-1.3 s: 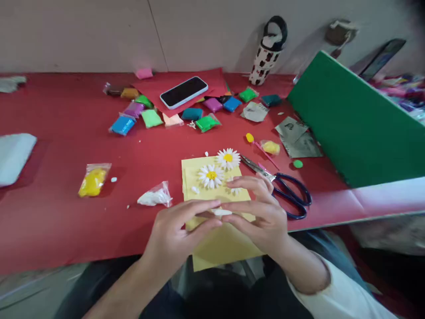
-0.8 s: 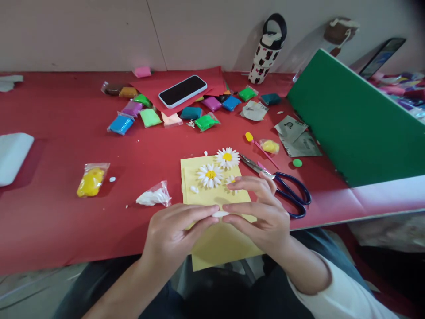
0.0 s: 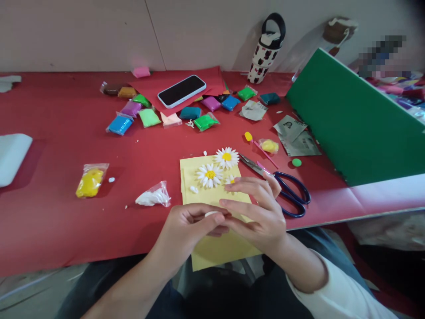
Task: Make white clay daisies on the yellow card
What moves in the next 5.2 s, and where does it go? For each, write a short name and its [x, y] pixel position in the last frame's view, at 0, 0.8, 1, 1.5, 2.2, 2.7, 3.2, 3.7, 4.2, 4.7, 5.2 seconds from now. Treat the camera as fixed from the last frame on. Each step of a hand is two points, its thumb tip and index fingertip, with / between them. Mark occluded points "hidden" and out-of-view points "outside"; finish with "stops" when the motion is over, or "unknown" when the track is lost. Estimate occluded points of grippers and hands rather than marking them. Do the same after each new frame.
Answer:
white clay petal: [212, 214] [221, 215] [222, 216] [224, 212] [222, 210] [219, 213] [219, 215] [222, 215] [224, 216] stops
left hand: [225, 212]/[228, 214] [223, 213]/[228, 216] [224, 213]/[228, 216] [220, 215]/[221, 209] [218, 213]/[221, 207] [217, 215]/[220, 208] [219, 219]/[222, 209] [225, 213]/[227, 221] [224, 213]/[230, 218] stops
right hand: [223, 211]/[222, 207] [218, 212]/[215, 211] [218, 211]/[214, 211] [220, 211]/[217, 209] [222, 210]/[221, 203] [224, 214]/[223, 210] [226, 213]/[224, 213] [221, 213]/[219, 208] [219, 213]/[217, 214] stops

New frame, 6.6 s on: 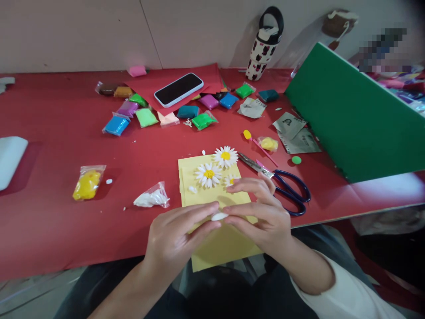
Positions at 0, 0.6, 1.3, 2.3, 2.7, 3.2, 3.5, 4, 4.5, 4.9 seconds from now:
left hand: [218, 220]/[218, 209] [220, 222]/[218, 211] [217, 220]/[217, 214] [224, 214]/[233, 223] [222, 222]/[221, 204] [221, 222]/[221, 212] [222, 223]/[222, 213] [220, 221]/[220, 215] [219, 219]/[220, 214] [223, 218]/[225, 215]
right hand: [227, 214]/[223, 214] [225, 217]/[222, 214] [224, 215]/[219, 213] [219, 213]/[216, 217] [225, 212]/[221, 211] [224, 216]/[224, 215] [225, 217]/[224, 215] [226, 216]/[225, 216] [225, 215]/[223, 212] [228, 212]/[225, 205]

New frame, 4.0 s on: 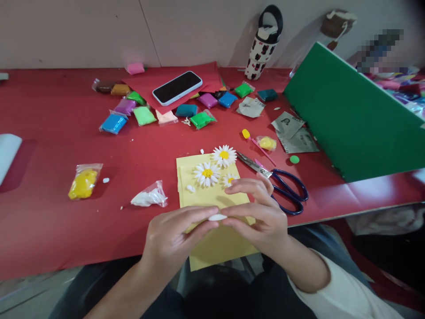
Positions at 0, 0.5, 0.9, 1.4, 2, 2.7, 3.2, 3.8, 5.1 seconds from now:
white clay petal: [217, 217] [219, 216] [215, 216] [212, 211] [213, 218] [214, 216] [209, 201] hidden hidden
small bag of pale yellow clay: [266, 143] [266, 143] [266, 143] [267, 141] [266, 143] [251, 167] [249, 171] [223, 203] [219, 226]
left hand: [218, 221]/[218, 214] [217, 218]/[218, 213] [221, 217]/[223, 214] [213, 212]/[211, 212] [218, 221]/[215, 216] [214, 220]/[212, 215] [212, 205]/[207, 202] [224, 203]/[220, 183] [203, 206]/[208, 210]
right hand: [223, 215]/[223, 215] [223, 214]/[221, 211] [226, 211]/[223, 204] [274, 145]/[260, 139] [271, 141]/[266, 139] [255, 165]/[248, 157] [254, 170]/[246, 162] [230, 198]/[219, 191] [223, 218]/[223, 209]

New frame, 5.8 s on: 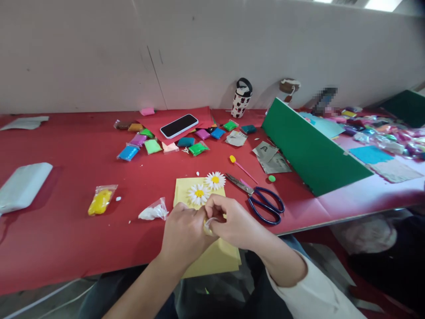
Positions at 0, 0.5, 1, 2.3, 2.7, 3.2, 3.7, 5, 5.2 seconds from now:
small bag of pale yellow clay: [210, 226] [194, 217] [193, 219] [197, 220] [197, 221] [197, 222] [198, 224] [198, 229] [200, 234]
left hand: [209, 216]/[203, 225] [205, 217]/[199, 220] [199, 217]/[196, 222] [203, 222]/[196, 221] [204, 216]/[195, 220] [201, 213]/[195, 216] [208, 225]/[198, 225] [201, 226]/[197, 233] [204, 233]/[201, 241]
right hand: [208, 224]/[210, 218] [204, 218]/[200, 217] [197, 227]/[192, 227] [211, 222]/[205, 225] [208, 224]/[206, 228] [210, 218]/[210, 222] [213, 223]/[212, 228] [201, 223]/[205, 226] [206, 222]/[208, 230]

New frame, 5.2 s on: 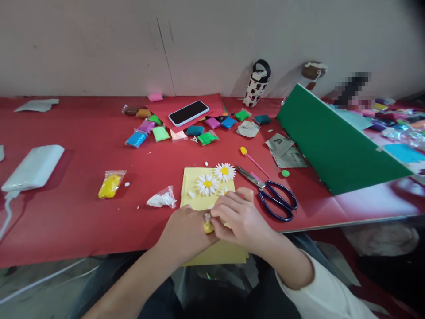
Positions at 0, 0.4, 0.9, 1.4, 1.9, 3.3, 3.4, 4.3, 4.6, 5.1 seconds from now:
small bag of pale yellow clay: [209, 224] [208, 211] [212, 216] [212, 218] [211, 215] [204, 213] [202, 212] [243, 176] [266, 159] [271, 160]
left hand: [212, 223]/[209, 231] [216, 212]/[210, 206] [218, 209]/[215, 219] [217, 206]/[218, 217] [217, 212]/[217, 216] [212, 202]/[209, 214] [211, 202]/[203, 214] [236, 169]/[237, 163] [195, 188]/[200, 183] [195, 222]/[195, 223]
right hand: [216, 213]/[218, 221] [228, 199]/[228, 207] [222, 209]/[224, 209] [228, 203]/[221, 202] [227, 214]/[224, 214] [219, 208]/[221, 205] [212, 216]/[216, 202] [261, 174]/[256, 182] [277, 155]/[278, 153] [229, 213]/[227, 218]

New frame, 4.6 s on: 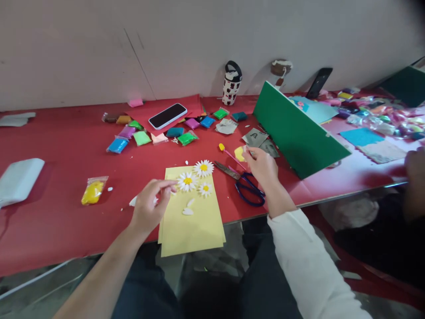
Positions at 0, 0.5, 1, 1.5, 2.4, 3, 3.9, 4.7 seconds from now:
left hand: [169, 187]/[176, 182] [175, 218]/[175, 219] [176, 217]/[177, 220] [178, 213]/[181, 212] [181, 211]/[184, 206] [190, 209]/[194, 200] [189, 217]/[188, 194] [194, 217]/[194, 196]
right hand: [247, 150]/[249, 148] [207, 207]/[205, 211] [228, 173]/[226, 181] [222, 173]/[216, 160] [199, 204]/[199, 204] [197, 208]/[197, 205] [200, 203]/[202, 206] [199, 207]/[201, 211]

